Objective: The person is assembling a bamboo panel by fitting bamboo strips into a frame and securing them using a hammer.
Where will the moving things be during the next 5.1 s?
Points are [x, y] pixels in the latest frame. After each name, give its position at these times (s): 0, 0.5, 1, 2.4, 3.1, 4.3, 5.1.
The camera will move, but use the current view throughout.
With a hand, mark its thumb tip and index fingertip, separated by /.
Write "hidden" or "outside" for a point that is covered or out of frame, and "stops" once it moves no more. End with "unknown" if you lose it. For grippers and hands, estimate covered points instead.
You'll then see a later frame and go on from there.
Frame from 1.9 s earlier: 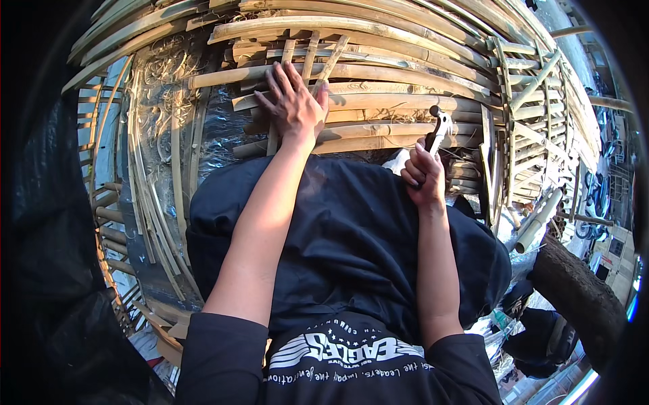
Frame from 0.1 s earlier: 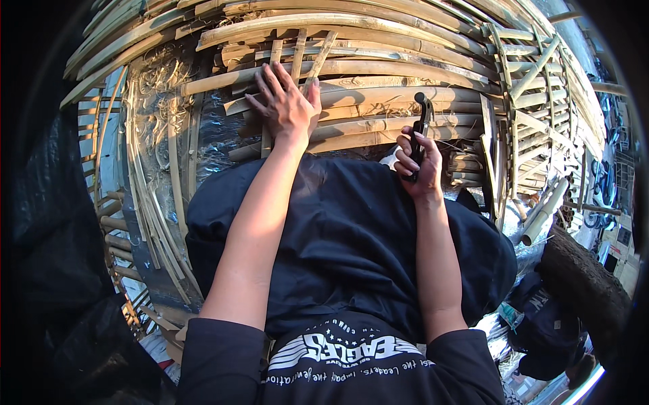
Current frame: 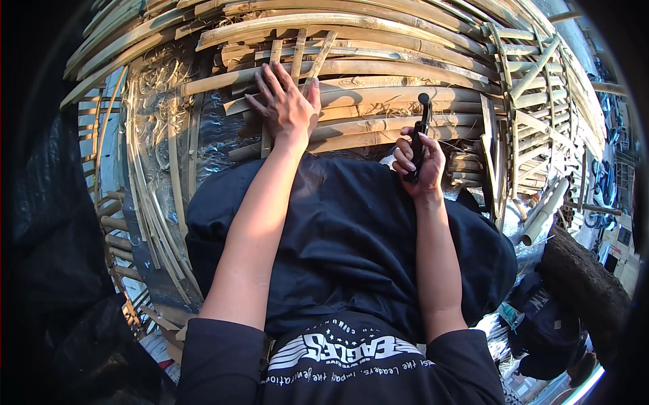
small black claw hammer: [420, 132] [423, 137] [422, 140] [379, 73] [405, 66] [398, 68] [378, 72]
right hand: [423, 133]/[403, 131] [432, 130]/[400, 136] [431, 133]/[401, 146] [371, 88]/[383, 81] [387, 78]/[397, 74] [385, 79]/[400, 79] [375, 78]/[391, 75]

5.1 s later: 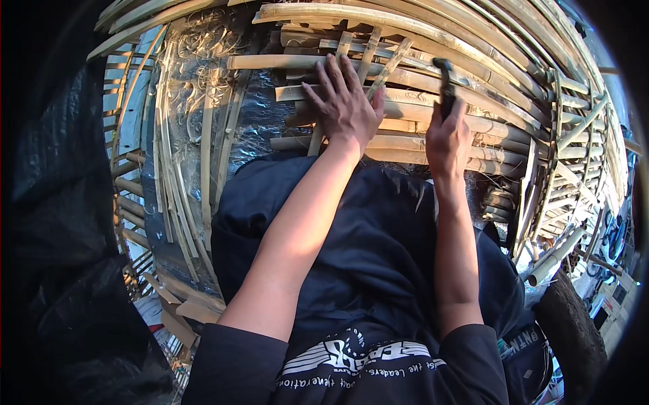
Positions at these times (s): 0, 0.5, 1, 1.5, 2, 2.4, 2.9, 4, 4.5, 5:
small black claw hammer: [447, 93] [507, 131] [486, 98] [469, 88] [442, 89] [466, 92] [448, 88] [467, 111] [451, 87] [464, 94]
right hand: [444, 99]/[460, 100] [477, 117]/[487, 124] [461, 100]/[479, 106] [453, 98]/[467, 102] [437, 102]/[451, 103] [450, 105]/[465, 105] [453, 96]/[469, 101] [456, 127]/[471, 109] [444, 100]/[454, 84] [448, 109]/[464, 101]

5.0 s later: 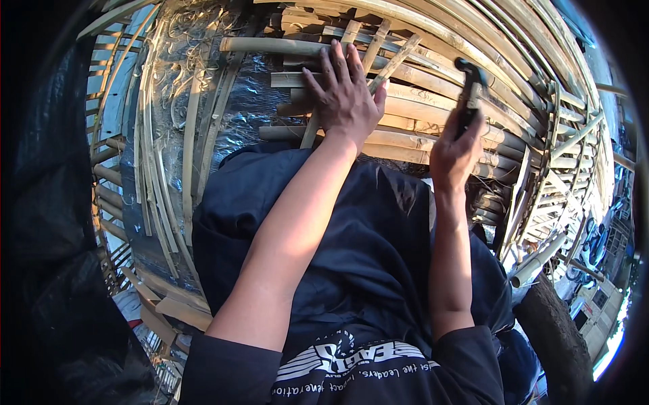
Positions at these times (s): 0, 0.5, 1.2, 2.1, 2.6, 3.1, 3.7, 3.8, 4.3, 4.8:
small black claw hammer: [471, 99] [468, 111] [446, 96] [487, 132] [491, 146] [468, 107] [500, 159] [444, 98] [489, 122] [514, 152]
right hand: [454, 112]/[469, 106] [446, 119]/[465, 108] [434, 107]/[451, 97] [455, 119]/[473, 116] [457, 118]/[470, 115] [456, 116]/[468, 114] [456, 116]/[473, 118] [442, 112]/[455, 113] [453, 116]/[464, 117] [475, 130]/[485, 135]

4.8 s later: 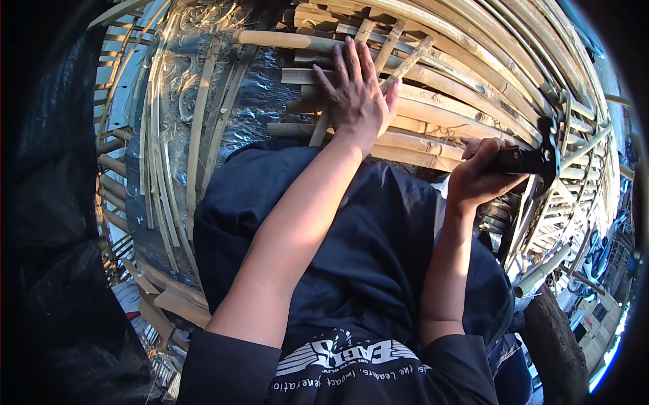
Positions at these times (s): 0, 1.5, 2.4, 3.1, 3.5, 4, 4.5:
small black claw hammer: [522, 160] [490, 153] stops
left hand: [395, 84]/[361, 47] [429, 55]/[429, 47] [433, 55]/[432, 51] [433, 58]/[439, 50] [419, 47]/[425, 32] [407, 38]/[413, 30] [416, 47]/[416, 41]
right hand: [484, 137]/[494, 143] [481, 147]/[475, 145] [482, 146]/[474, 144] [486, 150]/[479, 150] stops

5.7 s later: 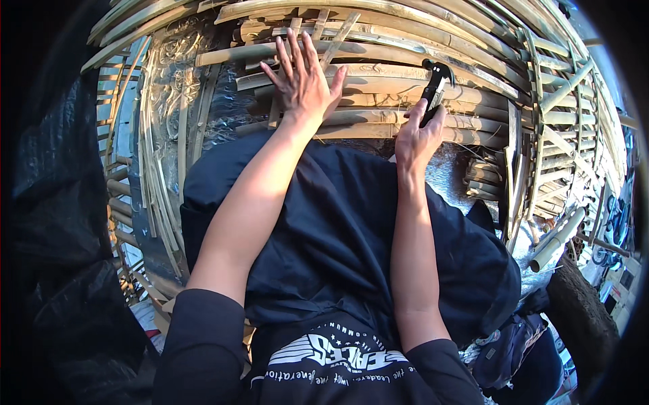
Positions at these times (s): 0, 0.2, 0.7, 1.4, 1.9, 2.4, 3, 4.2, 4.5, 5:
small black claw hammer: [432, 93] [416, 89] [417, 59] [367, 43] [402, 60] [400, 68] [400, 69] [428, 74] [423, 65] [407, 67]
right hand: [423, 101]/[423, 105] [407, 99]/[414, 100] [408, 67]/[415, 74] [360, 57]/[375, 62] [392, 77]/[404, 68] [389, 84]/[404, 76] [387, 84]/[405, 81] [405, 82]/[418, 84] [403, 79]/[415, 81] [391, 81]/[405, 78]

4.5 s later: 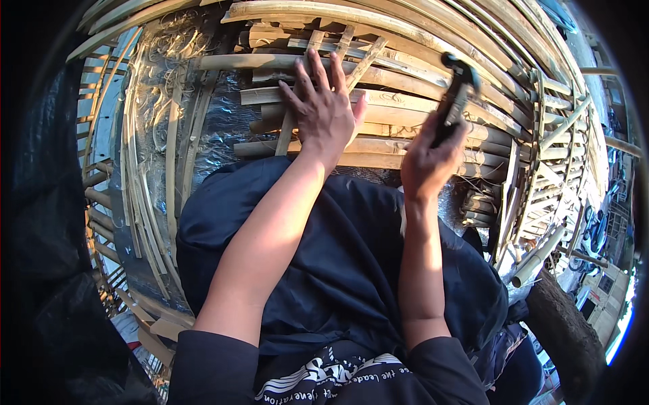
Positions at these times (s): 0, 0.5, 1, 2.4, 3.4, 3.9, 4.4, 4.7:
small black claw hammer: [452, 101] [434, 99] [465, 131] [406, 101] [419, 92] [421, 93] [437, 107] [430, 107]
right hand: [431, 113]/[441, 115] [415, 111]/[430, 110] [437, 125]/[436, 129] [396, 112]/[413, 107] [407, 108]/[421, 103] [405, 106]/[415, 111] [456, 116]/[426, 102] [454, 116]/[419, 99]

